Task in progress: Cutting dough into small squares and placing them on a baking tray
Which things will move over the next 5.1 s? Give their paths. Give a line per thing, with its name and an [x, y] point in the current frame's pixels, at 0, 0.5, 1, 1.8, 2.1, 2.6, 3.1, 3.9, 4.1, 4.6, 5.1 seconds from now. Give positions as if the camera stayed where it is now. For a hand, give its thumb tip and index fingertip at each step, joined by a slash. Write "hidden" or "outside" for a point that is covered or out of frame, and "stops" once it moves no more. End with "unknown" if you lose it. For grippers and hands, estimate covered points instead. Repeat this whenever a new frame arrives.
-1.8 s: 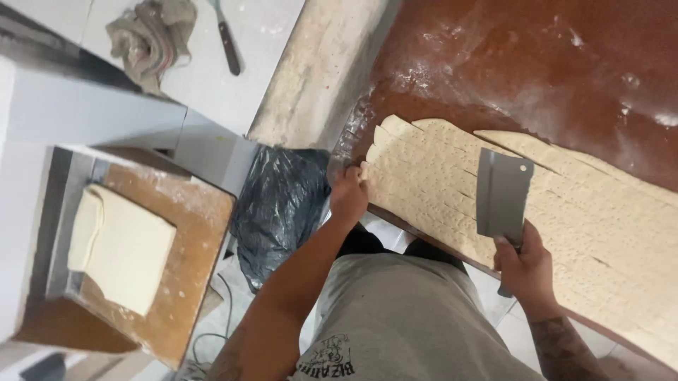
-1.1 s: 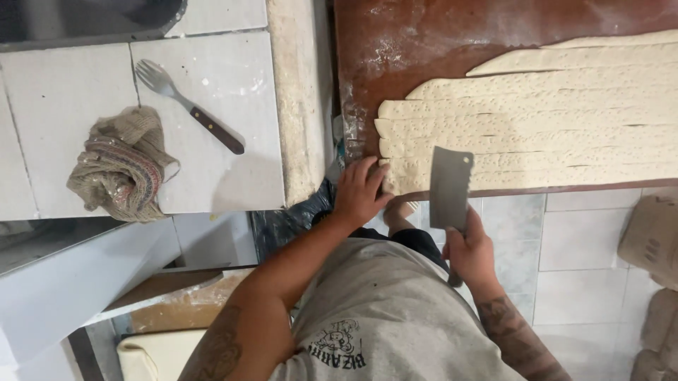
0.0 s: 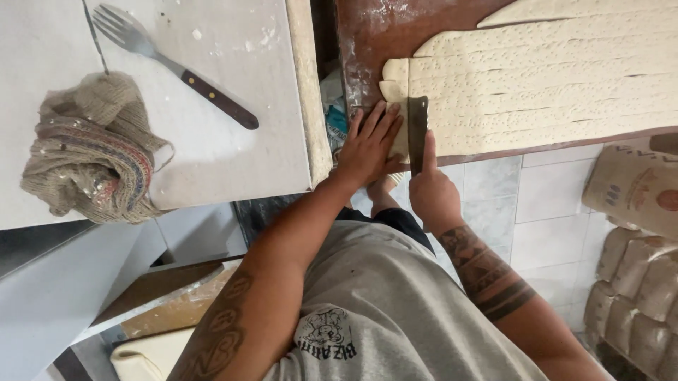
steel cleaver: [417, 138] [418, 192] [449, 79] [434, 140] [473, 129] [473, 38] [463, 132] [503, 68] [499, 41] [493, 103] [488, 156]
left hand: [404, 160]/[402, 118] [403, 151]/[404, 115] [420, 160]/[424, 115] [425, 153]/[420, 110] [433, 139]/[429, 98] [447, 89]/[453, 55] [446, 145]/[454, 108] [471, 94]/[479, 51] [472, 92]/[479, 51] [471, 150]/[482, 103] [471, 141]/[481, 103]
right hand: [419, 180]/[434, 134] [422, 227]/[433, 191] [443, 121]/[465, 71] [430, 184]/[445, 145] [464, 170]/[488, 134] [464, 90]/[490, 34] [458, 173]/[480, 128] [498, 106]/[522, 60] [493, 92]/[516, 34] [488, 148]/[511, 100] [484, 196]/[505, 154]

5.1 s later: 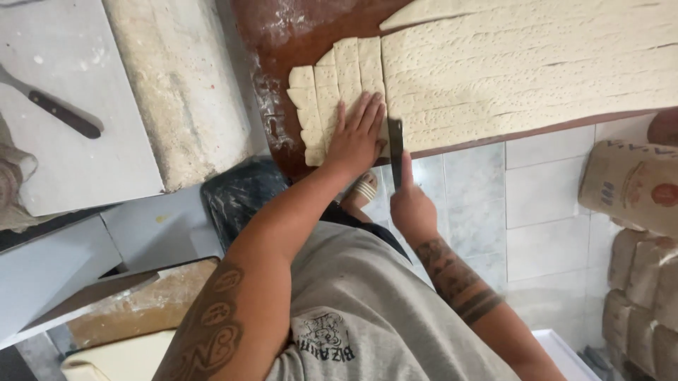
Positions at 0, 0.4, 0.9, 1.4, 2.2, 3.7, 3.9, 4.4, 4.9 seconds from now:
steel cleaver: [396, 156] [436, 159] [408, 9] [415, 85] [426, 193] [438, 121] [441, 138] [467, 53] [460, 50]
left hand: [384, 143]/[384, 105] [392, 104]/[391, 72] [400, 85]/[398, 47] [407, 126]/[410, 89] [410, 142]/[409, 101] [427, 139]/[427, 99] [425, 135]/[426, 100] [438, 79]/[442, 34] [447, 69]/[440, 23]
right hand: [399, 197]/[409, 153] [436, 196]/[452, 160] [413, 57]/outside [418, 129]/[429, 81] [435, 229]/[442, 192] [439, 168]/[452, 125] [442, 180]/[456, 138] [472, 93]/[488, 48] [464, 95]/[479, 41]

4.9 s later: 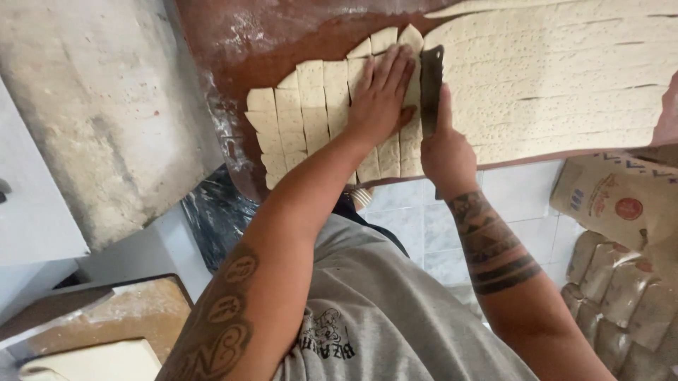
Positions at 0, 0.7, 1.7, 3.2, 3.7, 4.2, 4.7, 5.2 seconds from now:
steel cleaver: [431, 95] [431, 159] [459, 79] [513, 39] [532, 138] [555, 139] [551, 142] [498, 45]
thin strip of dough: [477, 6] [477, 6] [477, 6] [477, 6] outside outside outside outside
left hand: [419, 106]/[414, 58] [417, 163]/[417, 131] [443, 93]/[440, 44] [467, 31]/outside outside outside outside [457, 78]/[465, 29]
right hand: [432, 142]/[451, 89] [431, 198]/[447, 159] [460, 127]/[479, 71] [512, 92]/[543, 35] [527, 173]/[555, 141] [542, 174]/[576, 149] [539, 174]/[572, 152] [501, 94]/[516, 42]

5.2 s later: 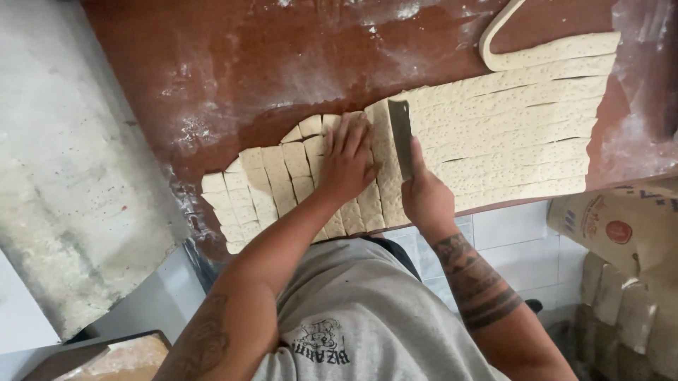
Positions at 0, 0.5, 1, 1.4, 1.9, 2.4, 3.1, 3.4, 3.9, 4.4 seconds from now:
steel cleaver: [402, 141] [393, 151] [402, 206] [411, 239] [431, 208] [413, 110] [428, 209] [433, 236] [458, 165] [447, 153]
left hand: [378, 163]/[374, 128] [382, 159]/[376, 122] [396, 213]/[393, 181] [398, 216]/[393, 186] [402, 207]/[401, 179] [408, 157]/[404, 118] [421, 207]/[415, 177] [422, 209]/[417, 180] [431, 162]/[428, 128] [437, 158]/[431, 120]
right hand: [410, 181]/[415, 139] [400, 196]/[406, 147] [407, 243]/[414, 203] [415, 277]/[422, 239] [432, 242]/[445, 206] [419, 151]/[429, 104] [431, 245]/[440, 207] [439, 275]/[445, 236] [463, 203]/[476, 164] [454, 195]/[463, 146]

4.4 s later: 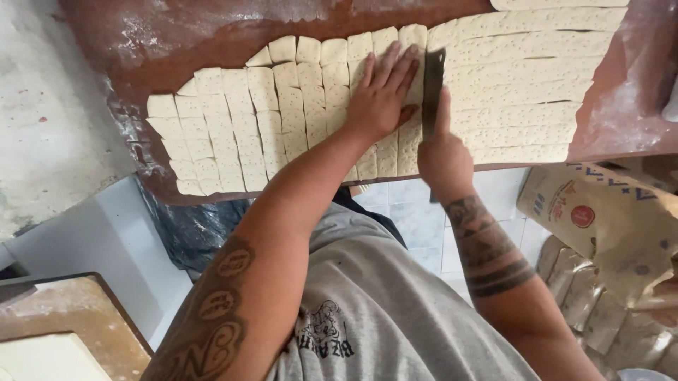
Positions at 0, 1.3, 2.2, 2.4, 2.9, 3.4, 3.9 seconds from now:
steel cleaver: [432, 97] [464, 90] [452, 153] [449, 215] [496, 66] [483, 107] [478, 176]
left hand: [420, 106]/[418, 58] [435, 99]/[436, 58] [442, 173]/[444, 126] [437, 170]/[443, 128] [463, 108]/[468, 58] [465, 103]/[471, 54] [460, 164]/[469, 125]
right hand: [433, 146]/[451, 90] [461, 140]/[484, 90] [448, 194]/[468, 152] [450, 250]/[465, 214] [492, 115]/[518, 64] [481, 155]/[502, 102] [476, 218]/[494, 174]

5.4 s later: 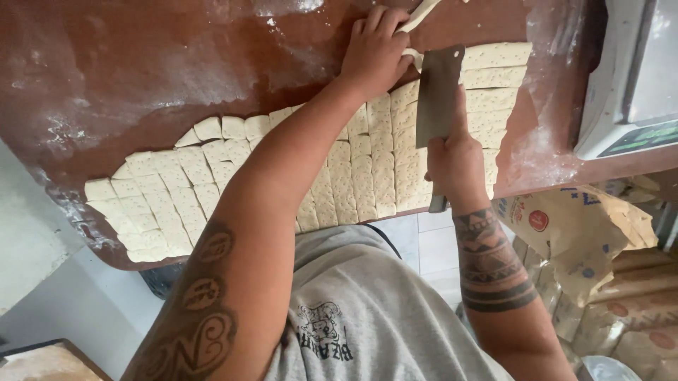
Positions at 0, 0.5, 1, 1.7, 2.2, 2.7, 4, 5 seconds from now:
steel cleaver: [439, 103] [431, 102] [447, 104] [426, 113] [427, 160] [428, 202] [451, 109] [449, 196]
left hand: [408, 56]/[401, 49] [421, 9]/[422, 26] [375, 22]/outside [405, 147]/[412, 107] [410, 215]/[417, 186] [415, 214]/[416, 186] [433, 109]/[433, 74] [435, 203]/[436, 168]
right hand: [445, 148]/[466, 86] [433, 143]/[456, 87] [446, 153]/[467, 104] [428, 161]/[441, 111] [431, 202]/[443, 155] [428, 241]/[440, 204] [454, 158]/[470, 105] [447, 233]/[464, 198]

